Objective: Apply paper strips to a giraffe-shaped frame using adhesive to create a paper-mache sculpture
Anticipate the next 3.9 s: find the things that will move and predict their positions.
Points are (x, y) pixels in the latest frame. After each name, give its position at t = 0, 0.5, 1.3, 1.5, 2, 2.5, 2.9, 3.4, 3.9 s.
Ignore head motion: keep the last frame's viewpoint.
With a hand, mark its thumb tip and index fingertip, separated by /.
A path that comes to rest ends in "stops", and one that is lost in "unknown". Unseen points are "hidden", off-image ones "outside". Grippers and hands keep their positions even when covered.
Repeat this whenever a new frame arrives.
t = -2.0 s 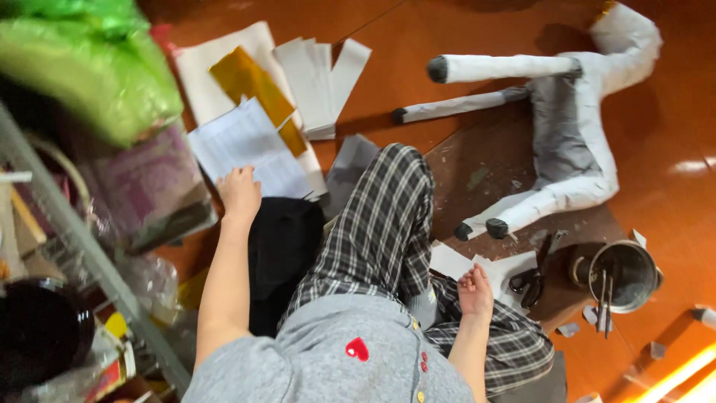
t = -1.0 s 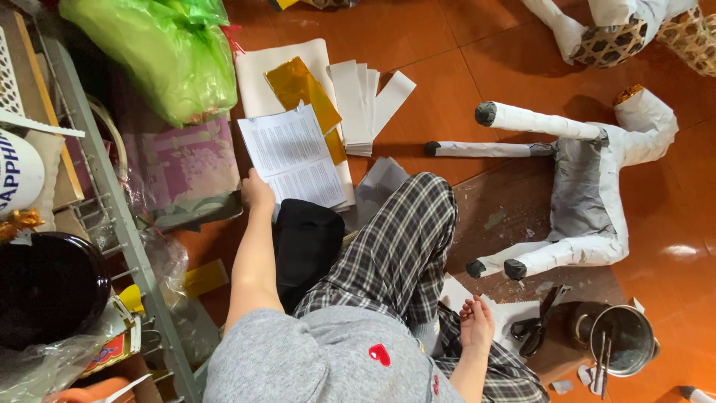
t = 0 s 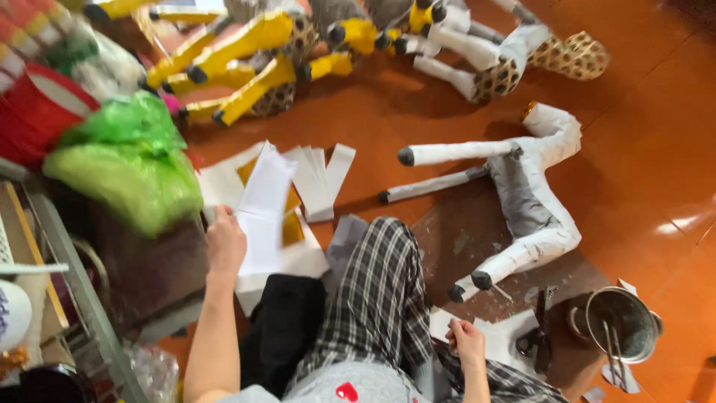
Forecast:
printed paper booklet: (263, 210) (393, 278) (377, 272) (367, 285) (365, 287) (363, 279) (358, 293) (357, 299) (370, 295)
left hand: (232, 220)/(232, 214) (352, 270)/(350, 268) (338, 256)/(337, 264) (342, 228)/(341, 209) (337, 231)/(344, 216) (329, 228)/(337, 219) (327, 227)/(334, 219) (332, 224)/(338, 220) (358, 220)/(360, 221)
right hand: (453, 318)/(449, 327) (366, 325)/(364, 322) (354, 334)/(364, 337) (347, 347)/(362, 349) (348, 339)/(360, 339) (381, 319)/(379, 316) (391, 312)/(391, 309) (427, 309)/(422, 298) (399, 324)/(403, 335)

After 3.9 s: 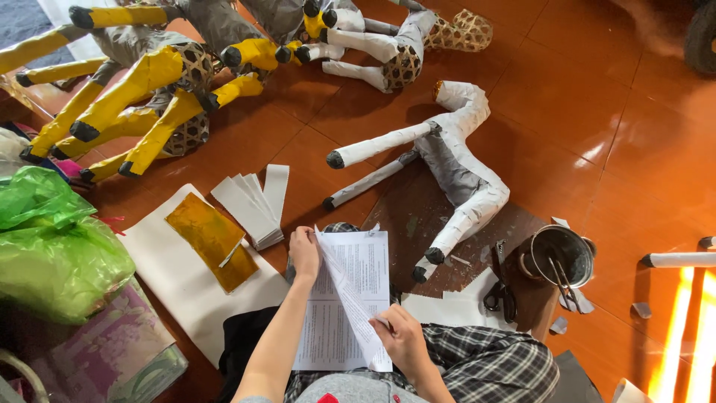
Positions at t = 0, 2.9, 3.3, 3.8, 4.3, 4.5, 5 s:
printed paper booklet: (339, 302) (148, 344) (150, 351) stops
loose printed paper sheet: (358, 293) (488, 335) (421, 287) (459, 318) (416, 309) (394, 328) (386, 355)
left hand: (309, 233)/(311, 232) (103, 359)/(88, 361) (297, 288)/(294, 253) (420, 328)/(431, 318) (390, 303)/(399, 301) (390, 314)/(395, 313) (388, 338)/(385, 340)
right hand: (372, 322)/(379, 331) (526, 344)/(518, 343) (424, 326)/(418, 340) (487, 322)/(457, 297) (442, 306)/(460, 282) (413, 318)/(412, 313) (395, 329)/(413, 340)

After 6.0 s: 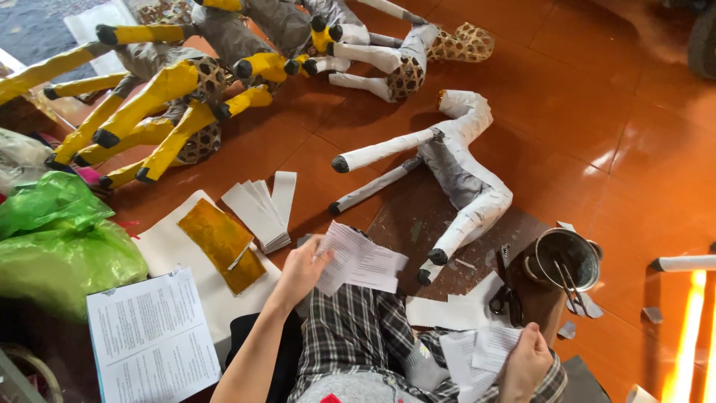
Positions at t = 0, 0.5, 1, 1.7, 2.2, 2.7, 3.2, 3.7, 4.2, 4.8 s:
loose printed paper sheet: (360, 261) (410, 332) (407, 335) (402, 312) (392, 325) (397, 339) (404, 346) (404, 328) (417, 304) (385, 295)
left hand: (337, 256)/(342, 249) (398, 327)/(419, 299) (397, 312)/(411, 313) (385, 302)/(397, 298) (397, 301)/(399, 298) (408, 320)/(386, 315) (409, 314)/(403, 313) (405, 304)/(410, 299) (379, 283)/(386, 282) (380, 276)/(395, 266)
right hand: (528, 322)/(508, 338) (404, 314)/(414, 313) (399, 305)/(407, 305) (412, 306)/(413, 303) (403, 304)/(406, 302) (402, 309)/(413, 324) (425, 296)/(423, 313) (437, 289)/(430, 305) (468, 291)/(458, 305) (451, 309)/(441, 315)

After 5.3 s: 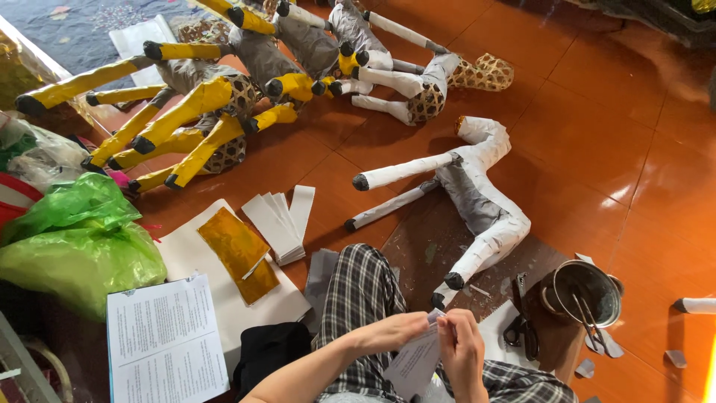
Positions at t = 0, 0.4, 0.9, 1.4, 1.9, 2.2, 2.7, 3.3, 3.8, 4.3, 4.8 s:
loose printed paper sheet: (416, 358) (419, 319) (421, 309) (415, 319) (438, 306) (429, 335) (435, 310) (413, 313) (408, 304) (381, 261) (383, 261)
white and grey paper-mache animal: (479, 194) (479, 194) (479, 194) (479, 194) (479, 194) (479, 194) (479, 194) (479, 194) (479, 194) (476, 194) (465, 180)
left hand: (429, 329)/(427, 338) (418, 306)/(429, 304) (418, 297)/(425, 295) (420, 299)/(424, 295) (427, 318)/(434, 303) (414, 305)/(426, 318) (427, 329)/(433, 309) (413, 320)/(418, 300) (417, 303)/(417, 302) (381, 266)/(381, 257) (380, 268)/(382, 253)
right hand: (441, 322)/(443, 325) (446, 313)/(458, 284) (416, 318)/(422, 299) (422, 315)/(419, 317) (441, 310)/(440, 302) (431, 327)/(429, 322) (437, 316)/(456, 289) (433, 319)/(423, 307) (420, 313)/(410, 309) (461, 290)/(478, 257) (514, 247)/(537, 234)

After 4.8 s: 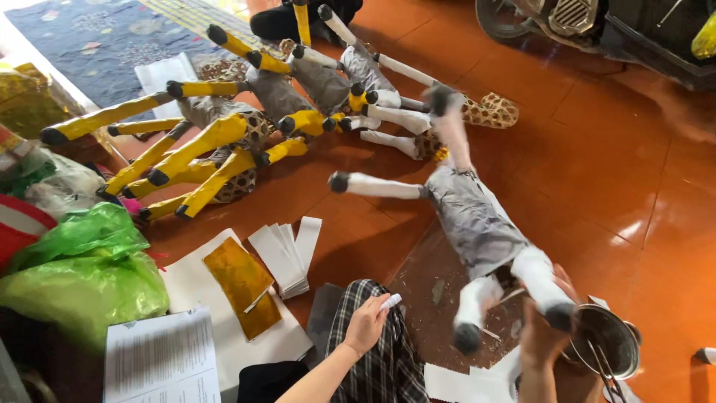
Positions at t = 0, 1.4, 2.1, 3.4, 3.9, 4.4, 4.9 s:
white and grey paper-mache animal: (475, 222) (423, 267) (423, 264) (449, 310) stops
left hand: (387, 308)/(390, 292) (438, 336)/(444, 335) (443, 343)/(443, 344) (361, 213)/(351, 199) (351, 215)/(356, 207) (357, 213)/(360, 213) (354, 221)/(345, 211)
right hand: (528, 297)/(552, 285) (526, 370)/(518, 376) (524, 368)/(519, 366) outside/(590, 384) outside/(586, 386) stops

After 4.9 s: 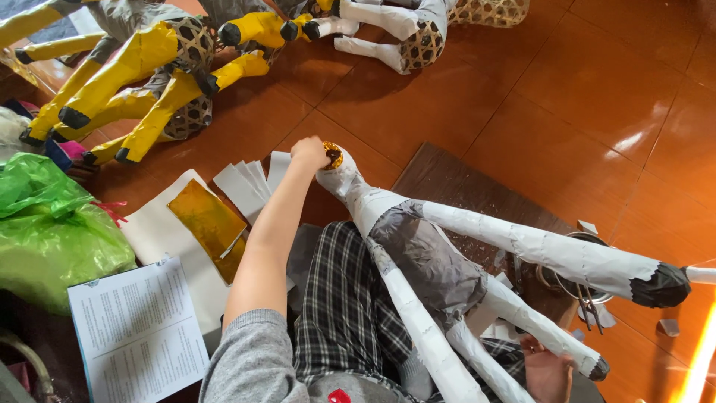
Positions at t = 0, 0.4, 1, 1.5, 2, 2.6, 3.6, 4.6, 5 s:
white and grey paper-mache animal: (427, 255) (427, 256) (425, 258) (425, 258) (422, 247) (449, 217) (450, 130) stops
left hand: (328, 161)/(317, 149) (329, 153)/(317, 145) (331, 151)/(324, 151) (332, 153)/(336, 147) (367, 296)/(378, 249) (386, 240)/(383, 197) (374, 254)/(375, 258) (380, 262)/(381, 261) (381, 259)/(381, 258)
right hand: (567, 352)/(559, 326) (569, 350)/(549, 323) (568, 354)/(555, 326) (566, 353)/(555, 326) (562, 354)/(551, 319) (571, 388)/(593, 360) (475, 318)/(488, 304) (447, 306)/(465, 301) (446, 301)/(456, 299)

